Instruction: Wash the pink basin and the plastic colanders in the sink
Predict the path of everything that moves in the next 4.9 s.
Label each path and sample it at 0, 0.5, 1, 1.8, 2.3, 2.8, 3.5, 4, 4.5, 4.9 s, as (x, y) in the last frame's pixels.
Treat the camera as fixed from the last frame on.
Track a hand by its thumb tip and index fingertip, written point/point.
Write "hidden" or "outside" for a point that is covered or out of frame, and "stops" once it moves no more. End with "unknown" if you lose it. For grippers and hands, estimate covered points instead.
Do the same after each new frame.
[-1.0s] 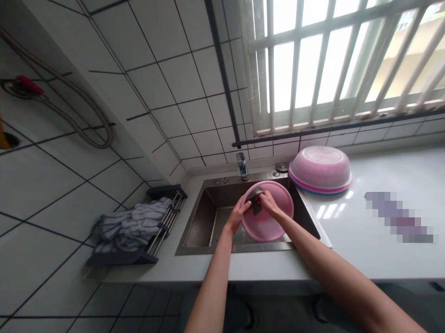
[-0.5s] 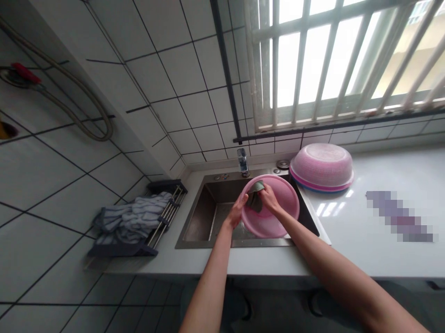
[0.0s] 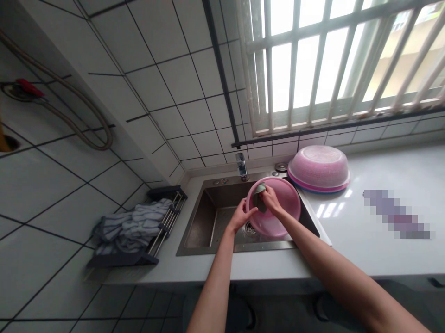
pink plastic colander: (273, 207) (267, 208) (268, 206) (262, 207) (264, 205) (268, 208) (270, 210) (274, 206) (270, 208) (269, 208)
green cleaning cloth: (259, 197) (247, 206) (247, 204) (270, 188) (260, 199) (249, 211) (256, 200) (259, 198) (250, 207) (250, 218)
left hand: (257, 206)/(253, 197) (260, 217)/(251, 193) (259, 216)/(251, 192) (258, 216)/(248, 190) (257, 211)/(248, 189) (244, 197)/(253, 198) (249, 200)/(252, 195) (254, 205)/(255, 197) (246, 198)/(253, 200) (244, 198)/(253, 197)
right hand: (260, 190)/(260, 193) (246, 203)/(249, 206) (244, 201)/(246, 205) (276, 174)/(275, 187) unknown

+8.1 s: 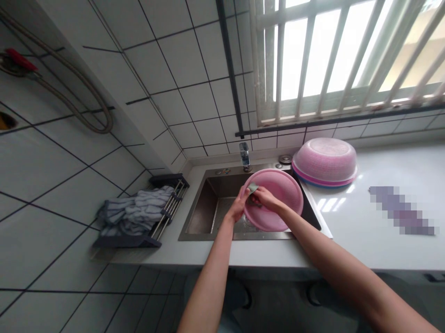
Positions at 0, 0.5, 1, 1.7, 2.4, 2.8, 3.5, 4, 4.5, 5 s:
green cleaning cloth: (253, 194) (254, 196) (257, 191) (248, 203) (251, 203) (253, 197) (254, 196) (258, 201) (252, 204) (247, 203)
right hand: (251, 190)/(254, 194) (252, 191)/(256, 194) (255, 187)/(258, 191) (247, 199)/(249, 200) (248, 193)/(251, 196) (252, 190)/(254, 193) (251, 193)/(253, 194) (253, 194)/(255, 196) (247, 195)/(249, 197) (246, 201)/(249, 202)

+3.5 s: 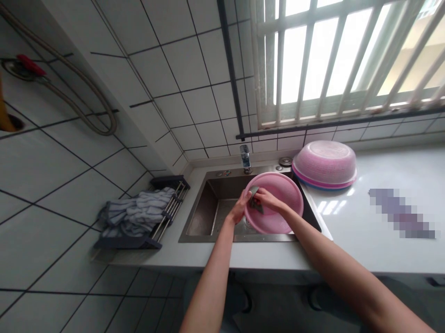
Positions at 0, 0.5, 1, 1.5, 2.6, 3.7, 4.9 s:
pink plastic colander: (273, 203) (271, 203) (269, 204) (267, 202) (266, 196) (274, 203) (274, 202)
green cleaning cloth: (255, 198) (258, 202) (253, 206) (248, 205) (249, 204) (256, 197) (258, 193)
left hand: (250, 192)/(255, 189) (250, 191)/(249, 188) (252, 193)/(253, 183) (247, 190)/(252, 187) (248, 191)/(246, 183) (250, 191)/(256, 188) (250, 191)/(256, 186)
right hand: (251, 194)/(254, 196) (254, 196)/(255, 198) (248, 197)/(250, 199) (247, 203)/(249, 204) (248, 201)/(251, 204) (254, 191)/(255, 194) (258, 183)/(261, 187)

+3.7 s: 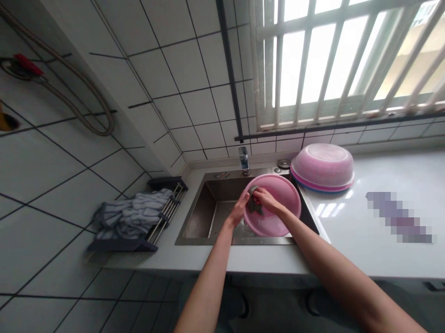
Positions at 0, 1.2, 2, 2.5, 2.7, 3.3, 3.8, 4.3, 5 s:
pink plastic colander: (272, 205) (272, 205) (267, 207) (269, 206) (272, 204) (269, 206) (265, 195) (272, 203) (271, 202)
green cleaning cloth: (254, 200) (257, 195) (249, 208) (251, 198) (258, 189) (249, 201) (249, 204) (258, 192) (247, 201)
right hand: (252, 194)/(254, 197) (257, 186)/(259, 190) (246, 201)/(250, 204) (250, 193)/(253, 195) (257, 184)/(260, 189) (247, 195)/(251, 200) (246, 198)/(249, 202) (255, 185)/(258, 190) (245, 195)/(247, 197)

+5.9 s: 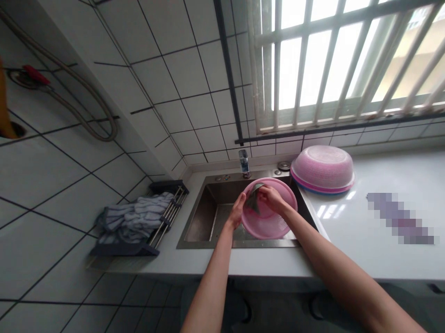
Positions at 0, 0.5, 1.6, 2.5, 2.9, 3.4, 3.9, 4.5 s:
pink plastic colander: (269, 209) (269, 206) (271, 207) (266, 207) (267, 209) (268, 209) (261, 206) (254, 205)
green cleaning cloth: (253, 197) (253, 196) (251, 201) (260, 199) (253, 205) (251, 208) (277, 174) (260, 200)
left hand: (246, 195)/(251, 192) (245, 194)/(250, 190) (246, 195)/(251, 191) (247, 195)/(248, 189) (247, 195)/(249, 191) (244, 194)/(250, 192) (238, 193)/(245, 190) (255, 204)/(248, 190)
right hand: (255, 192)/(257, 193) (254, 191)/(254, 193) (247, 199)/(251, 201) (262, 194)/(261, 196) (254, 199)/(250, 198) (251, 203)/(246, 202) (279, 177)/(281, 177) (258, 189)/(257, 194)

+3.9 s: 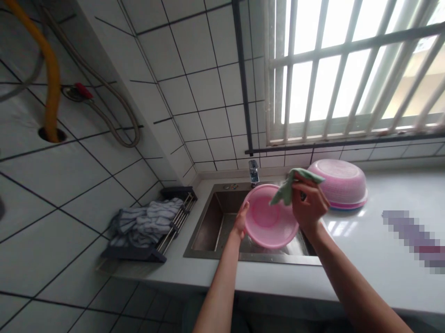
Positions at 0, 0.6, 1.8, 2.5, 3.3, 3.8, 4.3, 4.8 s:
pink plastic colander: (271, 216) (263, 215) (271, 218) (262, 225) (263, 221) (266, 223) (271, 228) (263, 226)
green cleaning cloth: (291, 185) (270, 210) (291, 196) (271, 203) (284, 198) (283, 210) (269, 200) (273, 202)
left hand: (248, 202)/(254, 199) (265, 214)/(257, 199) (246, 201)/(247, 207) (243, 201)/(246, 213) (238, 205)/(238, 214) (246, 208)/(245, 218) (258, 209)/(257, 196) (245, 209)/(246, 198)
right hand: (292, 188)/(294, 188) (268, 199)/(267, 204) (285, 196)/(289, 200) (268, 206)/(274, 213) (290, 189)/(287, 197) (280, 210)/(285, 214) (277, 206)/(269, 201) (278, 205)/(273, 205)

